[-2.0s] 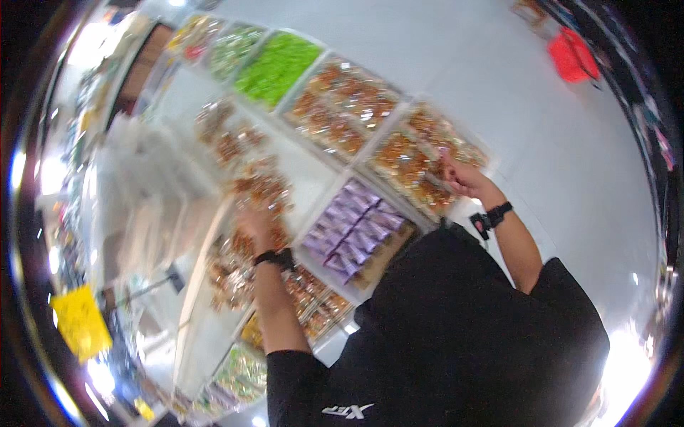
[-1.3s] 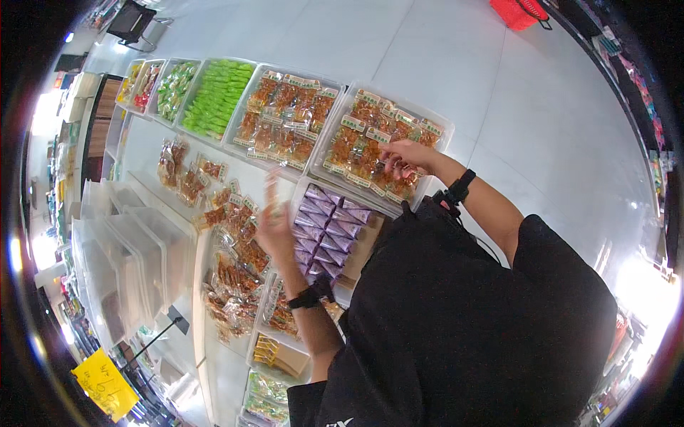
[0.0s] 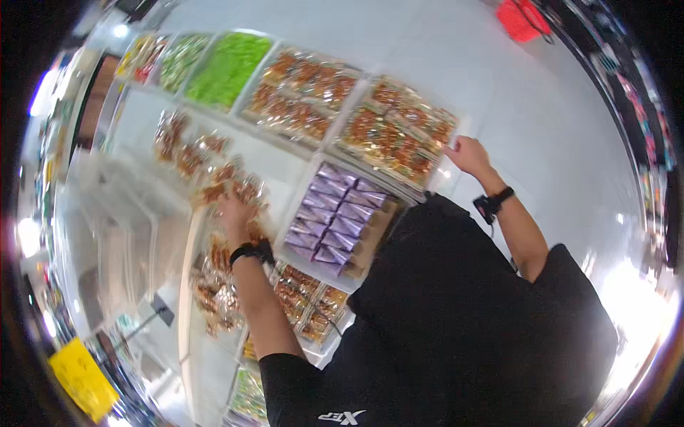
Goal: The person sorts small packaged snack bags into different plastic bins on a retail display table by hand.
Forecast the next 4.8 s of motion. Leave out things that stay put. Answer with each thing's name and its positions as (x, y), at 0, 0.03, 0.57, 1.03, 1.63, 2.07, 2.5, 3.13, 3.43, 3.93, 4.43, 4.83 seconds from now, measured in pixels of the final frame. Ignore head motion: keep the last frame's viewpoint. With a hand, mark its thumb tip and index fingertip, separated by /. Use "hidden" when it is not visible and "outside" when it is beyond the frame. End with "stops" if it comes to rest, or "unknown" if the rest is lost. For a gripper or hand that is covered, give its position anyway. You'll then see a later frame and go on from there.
clear packet of orange-brown snack: (233, 199) (230, 199) (396, 142) (402, 151) hidden hidden hidden hidden hidden hidden hidden hidden
clear packet of orange-brown snack: hidden hidden hidden hidden (248, 212) (241, 201) (247, 198) (386, 85) hidden hidden hidden hidden
clear packet of orange-brown snack: hidden hidden hidden hidden (256, 239) (261, 227) (256, 234) (309, 203) (356, 166) (400, 113) hidden hidden
left hand: (254, 202)/(230, 184) (252, 202)/(228, 186) (403, 158)/(383, 159) (430, 166)/(405, 160) (278, 246)/(264, 250) (274, 231)/(258, 244) (269, 237)/(252, 248) (328, 211)/(316, 214) (364, 180)/(354, 182) (400, 180)/(394, 180) (323, 227)/(318, 227) (268, 228)/(251, 233)
right hand: (439, 149)/(455, 151) (439, 148)/(454, 152) (424, 181)/(435, 182) (451, 192)/(459, 190) (340, 194)/(347, 187) (260, 210)/(237, 198) (264, 207)/(248, 181) (379, 102)/(363, 97) (378, 142)/(374, 138) (407, 120)/(396, 110) (411, 120)/(401, 102) (444, 143)/(445, 127)

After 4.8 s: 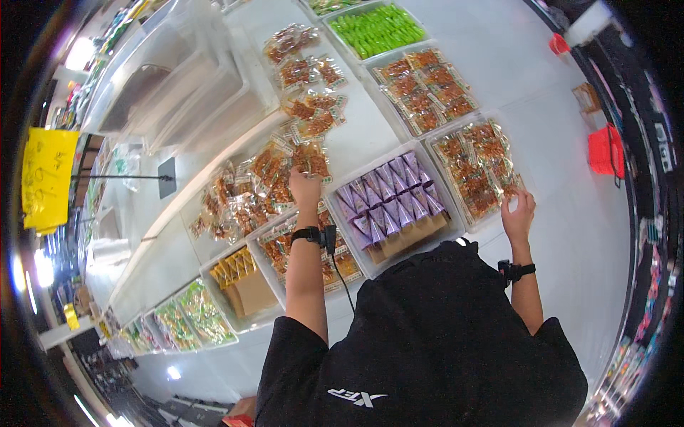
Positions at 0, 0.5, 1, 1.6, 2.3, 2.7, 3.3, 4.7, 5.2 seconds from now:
clear packet of orange-brown snack: (305, 161) (390, 171) (472, 161) hidden hidden hidden hidden hidden hidden
clear packet of orange-brown snack: hidden hidden hidden hidden (262, 172) (334, 182) (467, 179) hidden hidden
clear packet of orange-brown snack: hidden hidden hidden hidden hidden hidden hidden (284, 166) (348, 183)
clear packet of orange-brown snack: hidden hidden hidden hidden hidden hidden hidden (270, 172) (305, 178)
left hand: (319, 174)/(299, 168) (378, 190)/(374, 183) (391, 222)/(388, 210) (308, 200)/(294, 195) (273, 172)/(264, 170) (331, 203)/(329, 203) (396, 236)/(389, 222) (289, 183)/(272, 177) (336, 183)/(333, 177)
right hand: (506, 199)/(514, 188) (405, 189)/(410, 169) (478, 174)/(472, 157) (498, 174)/(494, 148) (486, 172)/(495, 155) (364, 217)/(362, 180) (472, 184)/(470, 165) (457, 195)/(458, 192) (400, 209)/(404, 189)

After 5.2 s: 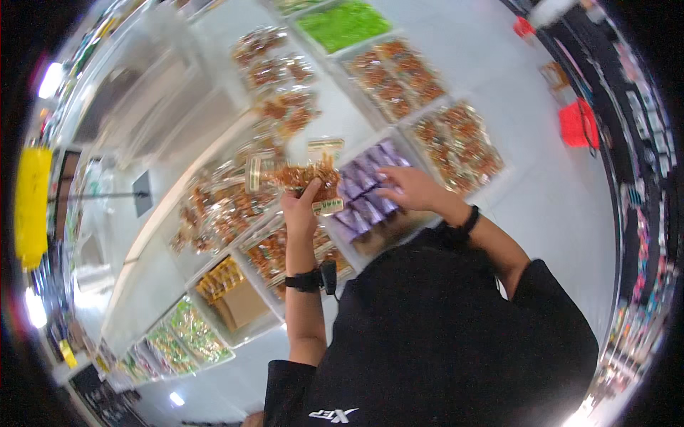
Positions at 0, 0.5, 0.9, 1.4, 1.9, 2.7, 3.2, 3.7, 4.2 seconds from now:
clear packet of orange-brown snack: (326, 176) (422, 160) (431, 118) hidden hidden hidden hidden hidden hidden
clear packet of orange-brown snack: (282, 176) (386, 180) (400, 196) (439, 168) (452, 117) hidden hidden hidden hidden
clear packet of orange-brown snack: hidden hidden hidden hidden hidden (243, 194) (288, 159) (409, 166) (435, 140)
left hand: (314, 178)/(310, 172) (402, 181)/(403, 180) (413, 197)/(412, 198) (448, 166)/(448, 174) (423, 176)/(424, 178) (260, 195)/(243, 198) (274, 159)/(272, 163) (404, 173)/(403, 169) (318, 204)/(313, 203)
right hand: (382, 196)/(383, 176) (421, 181)/(425, 152) (429, 129)/(416, 116) (453, 183)/(439, 153) (459, 114)/(441, 101) (465, 156)/(476, 131) (459, 184)/(467, 164) (419, 183)/(416, 150) (441, 155)/(429, 130)

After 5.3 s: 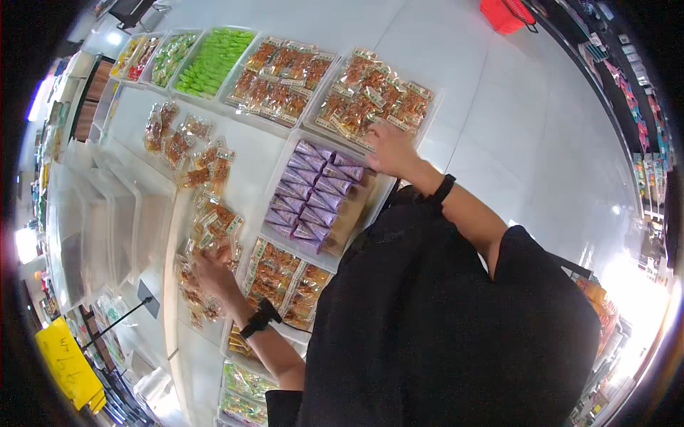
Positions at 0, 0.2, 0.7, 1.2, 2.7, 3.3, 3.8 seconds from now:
clear packet of orange-brown snack: (218, 254) (292, 183) (370, 117) hidden hidden hidden hidden
clear packet of orange-brown snack: hidden hidden hidden hidden (219, 232) (332, 170) (375, 126)
clear packet of orange-brown snack: hidden hidden hidden hidden (214, 238) (306, 167) (334, 160)
left hand: (207, 252)/(202, 253) (270, 201)/(265, 195) (340, 121)/(339, 120) (359, 132)/(335, 120) (230, 230)/(218, 234) (313, 170)/(302, 160) (318, 150)/(315, 146)
right hand: (377, 152)/(376, 135) (348, 172)/(331, 137) (386, 129)/(372, 102) (378, 87)/(360, 75) (386, 152)/(377, 125) (350, 175)/(341, 151) (385, 145)/(363, 117)

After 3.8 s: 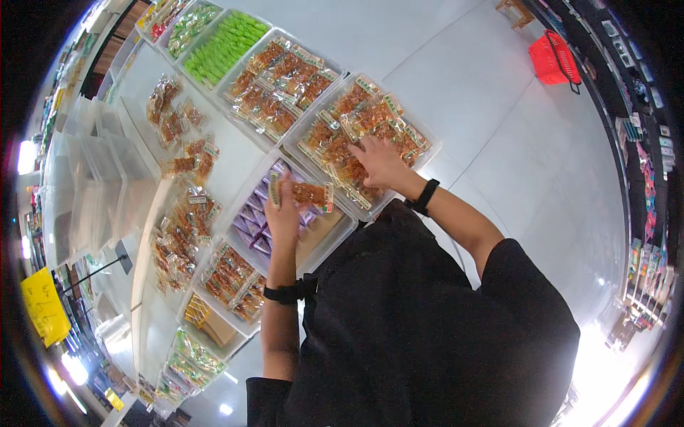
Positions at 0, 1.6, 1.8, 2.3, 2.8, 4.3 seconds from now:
clear packet of orange-brown snack: hidden (204, 211) (201, 204) (195, 193) (247, 217) (395, 143)
left hand: (289, 181)/(290, 173) (219, 227)/(208, 228) (220, 203)/(196, 207) (212, 195)/(198, 201) (262, 230)/(249, 217) (354, 188)/(356, 188)
right hand: (366, 182)/(352, 147) (347, 179)/(325, 150) (337, 185)/(321, 155) (308, 199)/(290, 173) (272, 222)/(265, 199) (414, 149)/(390, 136)

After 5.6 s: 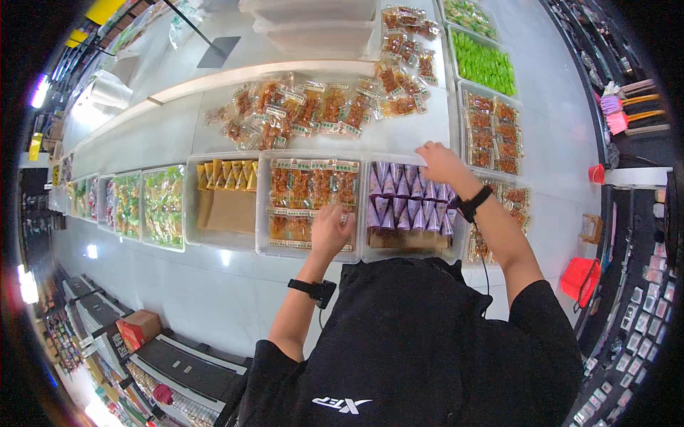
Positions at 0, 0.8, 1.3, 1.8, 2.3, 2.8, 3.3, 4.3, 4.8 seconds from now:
clear packet of orange-brown snack: (400, 106) (397, 121) (498, 214) (483, 233) hidden hidden hidden hidden hidden
clear packet of orange-brown snack: hidden hidden hidden hidden (361, 110) (361, 96) (362, 130) (505, 202) (492, 190)
clear packet of orange-brown snack: hidden hidden hidden hidden (388, 84) (388, 84) (405, 87) (475, 237) hidden
left hand: (357, 217)/(345, 210) (349, 215)/(323, 186) (333, 209)/(310, 181) (346, 208)/(326, 184) (341, 199)/(317, 183) (368, 117)/(362, 89) (353, 142)/(349, 140) (485, 202)/(488, 202) (480, 190)/(487, 188)
right hand: (424, 167)/(420, 152) (400, 135)/(402, 107) (488, 222)/(503, 204) (471, 246)/(474, 226) (471, 238)/(474, 237) (461, 211)/(465, 205) (369, 96)/(385, 75) (470, 237)/(474, 229) (488, 235)/(492, 227)

